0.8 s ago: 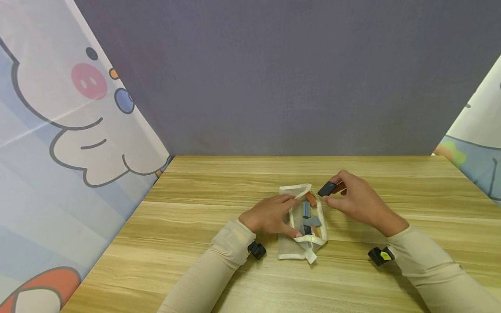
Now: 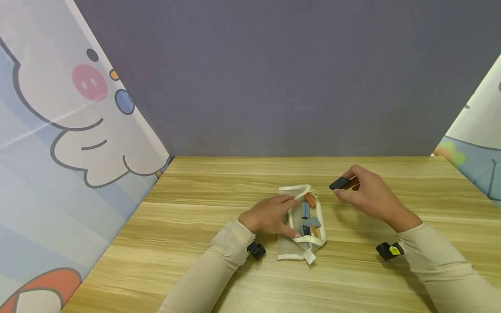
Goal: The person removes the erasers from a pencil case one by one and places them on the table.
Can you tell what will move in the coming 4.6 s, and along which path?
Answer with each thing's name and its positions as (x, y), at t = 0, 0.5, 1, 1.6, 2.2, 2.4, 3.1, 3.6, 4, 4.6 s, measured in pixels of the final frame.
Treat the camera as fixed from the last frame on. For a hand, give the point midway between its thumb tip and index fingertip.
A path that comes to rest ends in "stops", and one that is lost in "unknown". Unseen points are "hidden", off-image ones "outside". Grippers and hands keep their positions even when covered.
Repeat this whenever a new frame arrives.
black eraser: (339, 183) (346, 185) (353, 189) (361, 194) (362, 197) (364, 199) (366, 202) (372, 208) stops
right hand: (343, 188) (351, 190) (357, 192) (365, 199) (367, 202) (368, 204) (372, 208) (370, 199) (360, 194) (348, 196)

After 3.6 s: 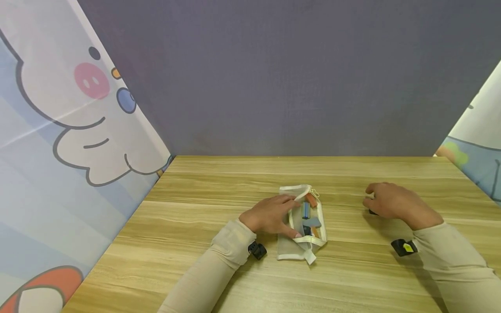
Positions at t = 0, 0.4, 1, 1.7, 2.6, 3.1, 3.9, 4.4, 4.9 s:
right hand: (371, 199) (361, 194) (349, 196) (330, 206) (321, 208) (321, 209) (316, 208) stops

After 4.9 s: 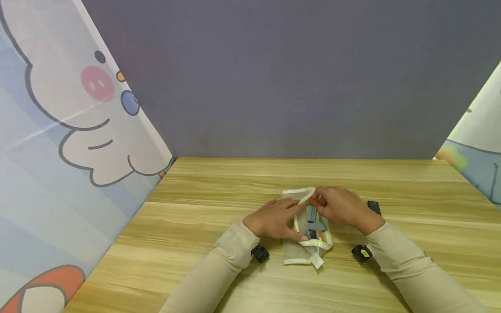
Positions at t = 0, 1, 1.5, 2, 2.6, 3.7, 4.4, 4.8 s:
orange and green eraser: (317, 202) (320, 204) (320, 202) (320, 199) (321, 196) (327, 192) (328, 197) (333, 196)
right hand: (318, 208) (319, 208) (321, 208) (324, 208) (323, 202) (328, 196) (330, 200) (336, 200)

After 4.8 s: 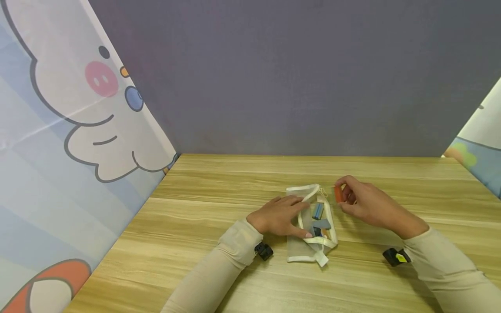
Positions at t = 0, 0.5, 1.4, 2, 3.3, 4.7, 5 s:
orange and green eraser: (338, 194) (346, 191) (363, 187) (372, 190) (395, 209) (396, 210) (399, 211)
right hand: (341, 198) (348, 196) (366, 189) (375, 192) (401, 211) (400, 212) (398, 206)

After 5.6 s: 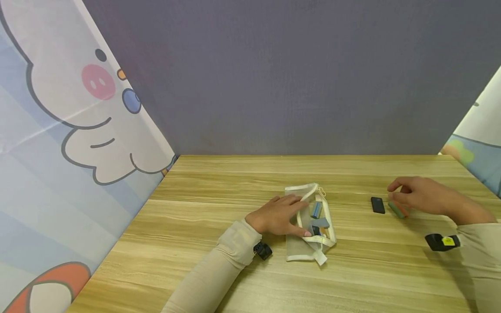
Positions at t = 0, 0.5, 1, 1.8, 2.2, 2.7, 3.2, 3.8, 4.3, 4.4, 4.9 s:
right hand: (394, 195) (380, 193) (368, 194) (351, 205) (340, 211) (335, 211) (330, 212) (325, 216) (323, 218) stops

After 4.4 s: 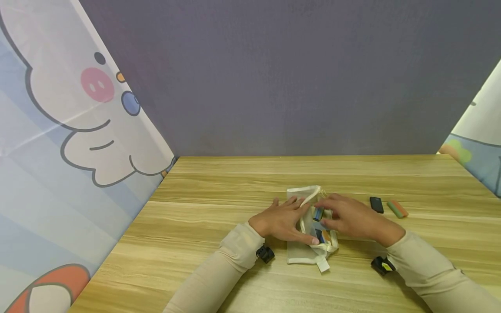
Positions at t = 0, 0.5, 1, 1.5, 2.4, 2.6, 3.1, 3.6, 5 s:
blue eraser: (319, 213) (318, 213) (318, 213) (318, 214) (319, 213) (319, 212) (321, 211) (325, 210) (348, 207)
right hand: (320, 218) (318, 217) (314, 220) (313, 220) (314, 218) (314, 216) (316, 216) (324, 213) (348, 211)

